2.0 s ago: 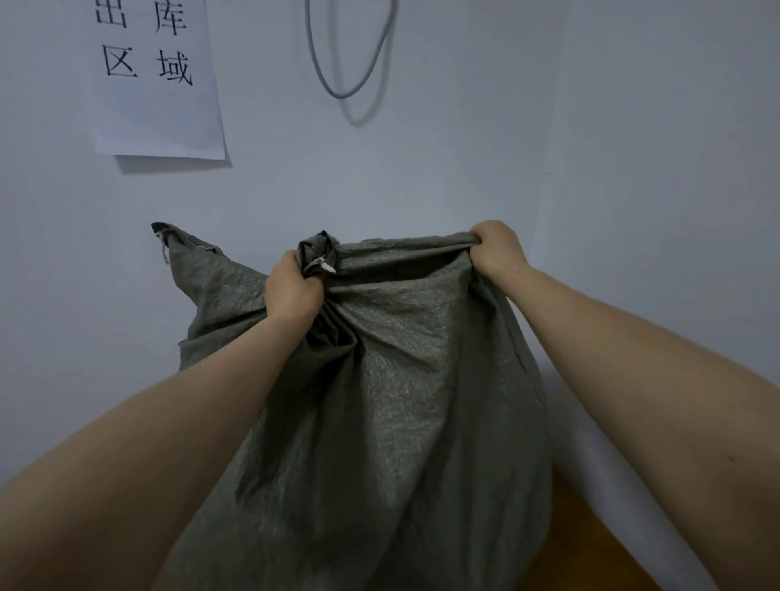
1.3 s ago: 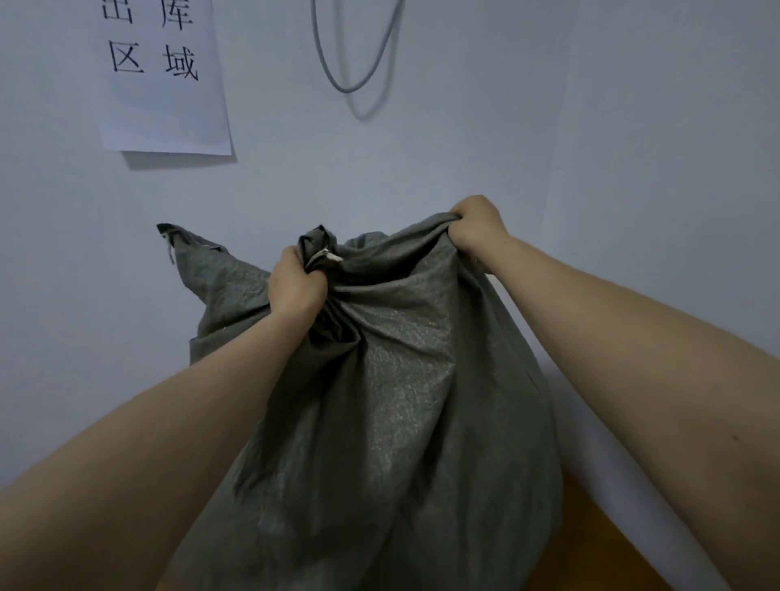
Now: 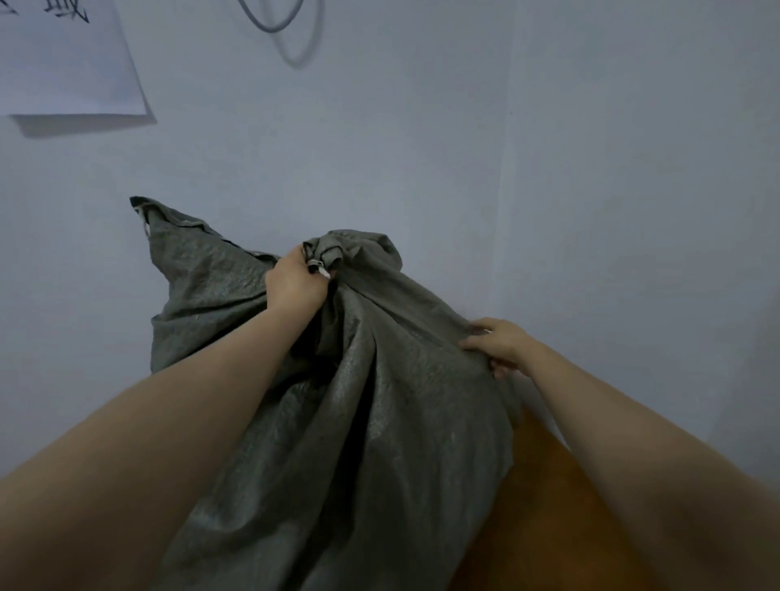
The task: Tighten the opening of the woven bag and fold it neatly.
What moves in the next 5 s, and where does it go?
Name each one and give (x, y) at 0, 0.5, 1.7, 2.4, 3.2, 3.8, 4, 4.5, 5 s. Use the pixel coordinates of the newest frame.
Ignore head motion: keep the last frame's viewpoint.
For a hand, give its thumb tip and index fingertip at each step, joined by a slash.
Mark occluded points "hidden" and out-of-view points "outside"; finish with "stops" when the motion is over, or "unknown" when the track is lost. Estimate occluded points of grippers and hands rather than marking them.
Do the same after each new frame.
gray-green woven bag: (341, 402) (328, 396) (313, 373) (323, 372) (329, 402) (335, 410) (328, 410) (325, 419) (361, 408)
left hand: (327, 267)/(317, 256) (290, 247)/(279, 238) (216, 225)/(197, 222) (227, 229)/(215, 221) (293, 252)/(291, 269) (183, 280)/(189, 281) (230, 255)/(234, 259) (250, 282)/(257, 285) (251, 382)/(248, 378)
right hand: (458, 343)/(467, 325) (469, 287)/(467, 300) (409, 209)/(406, 221) (400, 221)/(399, 233) (288, 310)/(279, 244) (344, 302)/(317, 291) (326, 310)/(289, 294) (300, 309)/(250, 262) (340, 278)/(334, 277)

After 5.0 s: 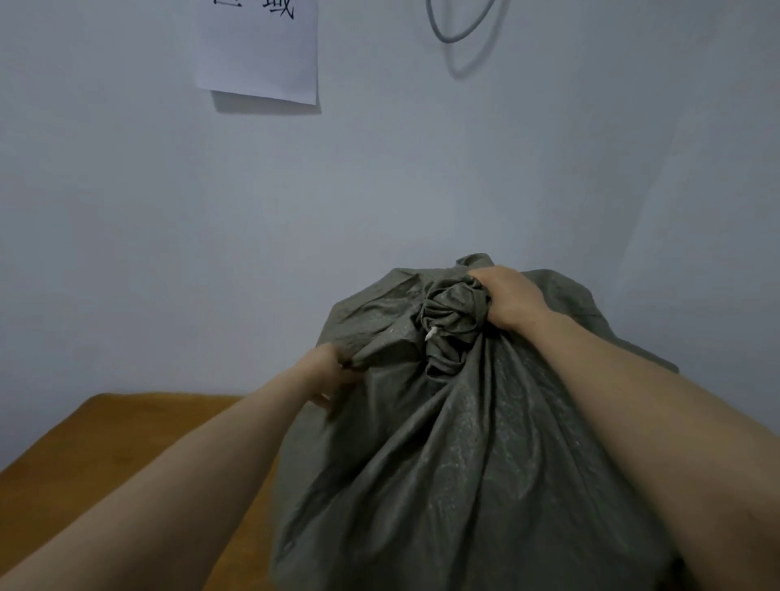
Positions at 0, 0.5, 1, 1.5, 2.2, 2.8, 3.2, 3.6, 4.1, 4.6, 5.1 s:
gray-green woven bag: (463, 433) (462, 403) (468, 361) (461, 350) (467, 371) (454, 432) (463, 435) (466, 418) (442, 386) (459, 403) (466, 434)
left hand: (360, 373)/(354, 368) (324, 248)/(331, 254) (320, 164)/(330, 171) (324, 122)/(331, 123) (363, 151)/(370, 154) (425, 277)/(428, 276) (367, 394)/(363, 356) (302, 278)/(301, 284) (297, 205)/(308, 208) (399, 241)/(398, 262) (388, 307)/(356, 266)
right hand: (471, 294)/(463, 292) (495, 237)/(493, 232) (510, 187)/(511, 179) (524, 190)/(522, 179) (522, 237)/(510, 226) (449, 305)/(426, 221) (474, 274)/(461, 256) (489, 242)/(477, 228) (514, 213)/(500, 202) (544, 238)/(533, 224) (523, 289)/(502, 257)

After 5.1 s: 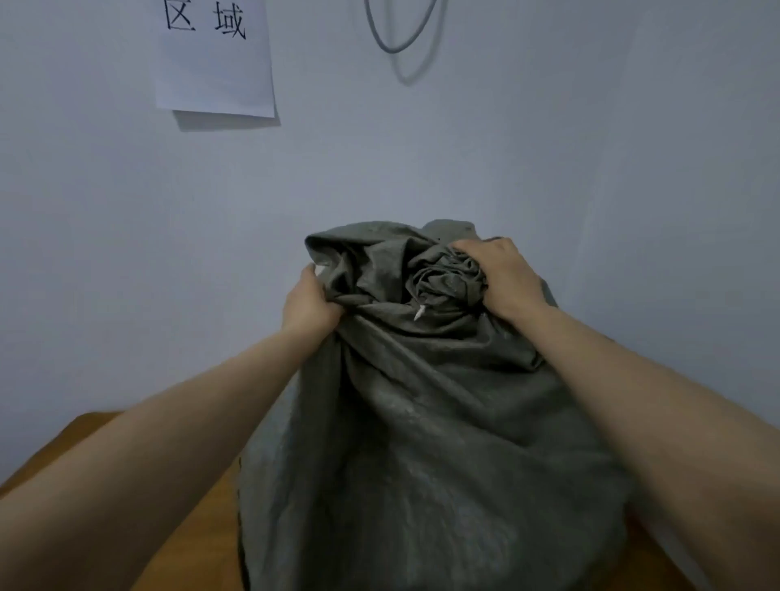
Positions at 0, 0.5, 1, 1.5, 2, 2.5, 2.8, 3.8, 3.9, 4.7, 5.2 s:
gray-green woven bag: (427, 408) (435, 435) (431, 450) (439, 435) (428, 414) (415, 387) (409, 376) (422, 414) (425, 418) (423, 404) (421, 390)
left hand: (348, 299)/(317, 263) (392, 317)/(420, 294) (393, 345)/(369, 311) (317, 392)/(301, 390) (278, 325)/(295, 328) (278, 284)/(294, 281) (276, 264)/(290, 264) (426, 348)/(398, 258) (435, 344)/(411, 297) (386, 341)/(384, 326) (370, 288)/(366, 278)
right hand: (470, 273)/(448, 245) (467, 343)/(420, 287) (431, 339)/(406, 316) (448, 307)/(436, 297) (455, 272)/(434, 259) (457, 229)/(435, 213) (461, 211)/(439, 193) (416, 319)/(412, 300) (420, 325)/(414, 303) (469, 337)/(432, 246) (461, 263)/(453, 258)

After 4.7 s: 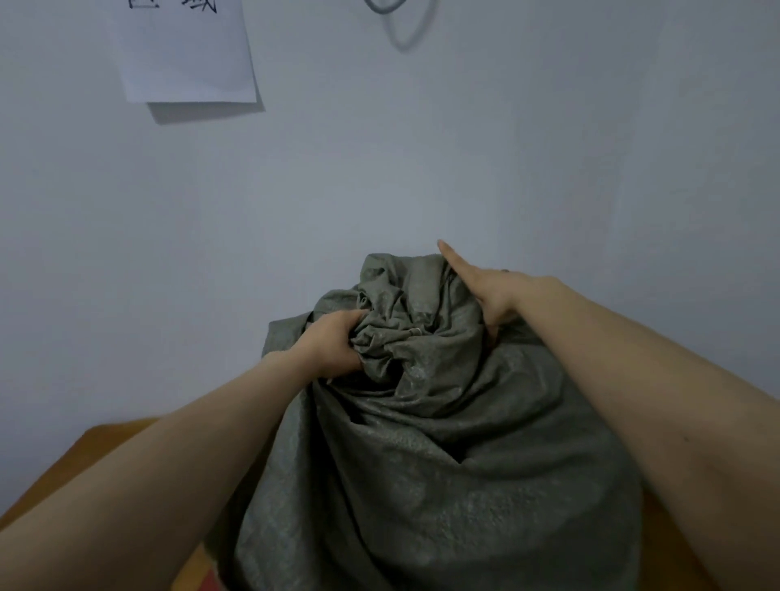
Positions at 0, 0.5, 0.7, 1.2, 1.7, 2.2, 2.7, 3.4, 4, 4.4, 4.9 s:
gray-green woven bag: (433, 426) (431, 410) (432, 384) (428, 346) (433, 347) (445, 329) (448, 355) (451, 402) (456, 422) (454, 422) (464, 391)
left hand: (386, 356)/(384, 337) (365, 294)/(361, 283) (369, 257)/(362, 245) (376, 215)/(367, 202) (378, 222)/(368, 203) (390, 189)/(376, 158) (390, 225)/(376, 194) (453, 339)/(394, 205) (441, 314)/(419, 288) (443, 299)/(410, 276) (423, 239)/(394, 231)
right hand: (485, 344)/(437, 240) (472, 258)/(462, 253) (485, 213)/(478, 208) (499, 150)/(493, 148) (506, 148)/(495, 147) (542, 111)/(525, 109) (546, 171)/(523, 163) (478, 297)/(465, 247) (474, 323)/(469, 278) (515, 418)/(570, 316) (549, 287)/(534, 278)

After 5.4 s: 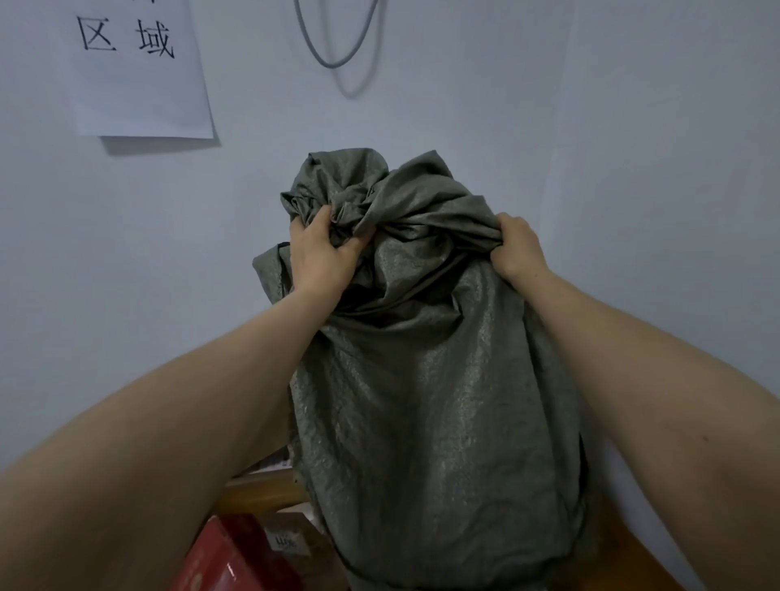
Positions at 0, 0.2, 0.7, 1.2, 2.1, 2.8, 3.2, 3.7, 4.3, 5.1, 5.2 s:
gray-green woven bag: (427, 366) (427, 342) (399, 354) (408, 353) (392, 134) (395, 325) (391, 352) (412, 364) (473, 211) (388, 309) (389, 330)
left hand: (370, 220)/(346, 210) (368, 198)/(341, 188) (328, 202)/(302, 195) (317, 213)/(296, 209) (243, 63)/(204, 66) (321, 197)/(295, 183) (344, 249)/(266, 193) (346, 278)/(340, 268) (380, 194)/(338, 210) (293, 169)/(371, 231) (325, 181)/(348, 247)
right hand: (505, 244)/(492, 230) (512, 219)/(497, 201) (441, 253)/(511, 191) (496, 356)/(504, 357) (494, 136)/(498, 123) (422, 201)/(467, 125) (353, 316)/(366, 153) (355, 270)/(363, 235) (504, 82)/(518, 37) (463, 264)/(453, 229) (460, 302)/(434, 281)

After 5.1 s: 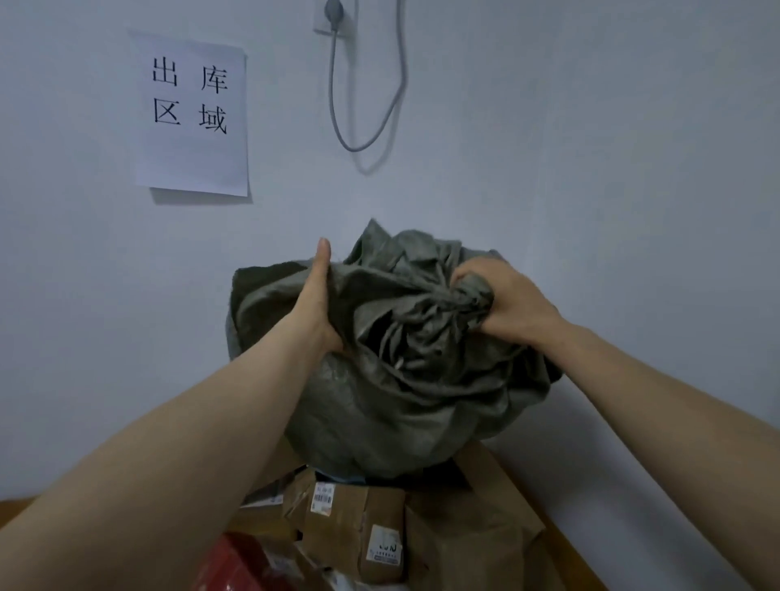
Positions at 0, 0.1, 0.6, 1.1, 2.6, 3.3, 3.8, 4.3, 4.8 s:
gray-green woven bag: (396, 347) (395, 365) (414, 396) (438, 366) (449, 393) (397, 335) (394, 331) (380, 307) (379, 299)
left hand: (334, 236)/(386, 285) (356, 246)/(363, 296) (390, 277)/(409, 321) (331, 286)/(357, 316) (483, 377)/(445, 325) (421, 372)/(426, 333) (380, 368)/(408, 341) (366, 307)/(337, 255) (350, 293)/(342, 305)
right hand: (457, 315)/(450, 288) (453, 346)/(434, 327) (419, 400)/(381, 320) (443, 344)/(437, 291) (474, 399)/(469, 353) (491, 313)/(463, 311) (465, 314)/(465, 316) (428, 325)/(421, 322) (361, 360)/(367, 302)

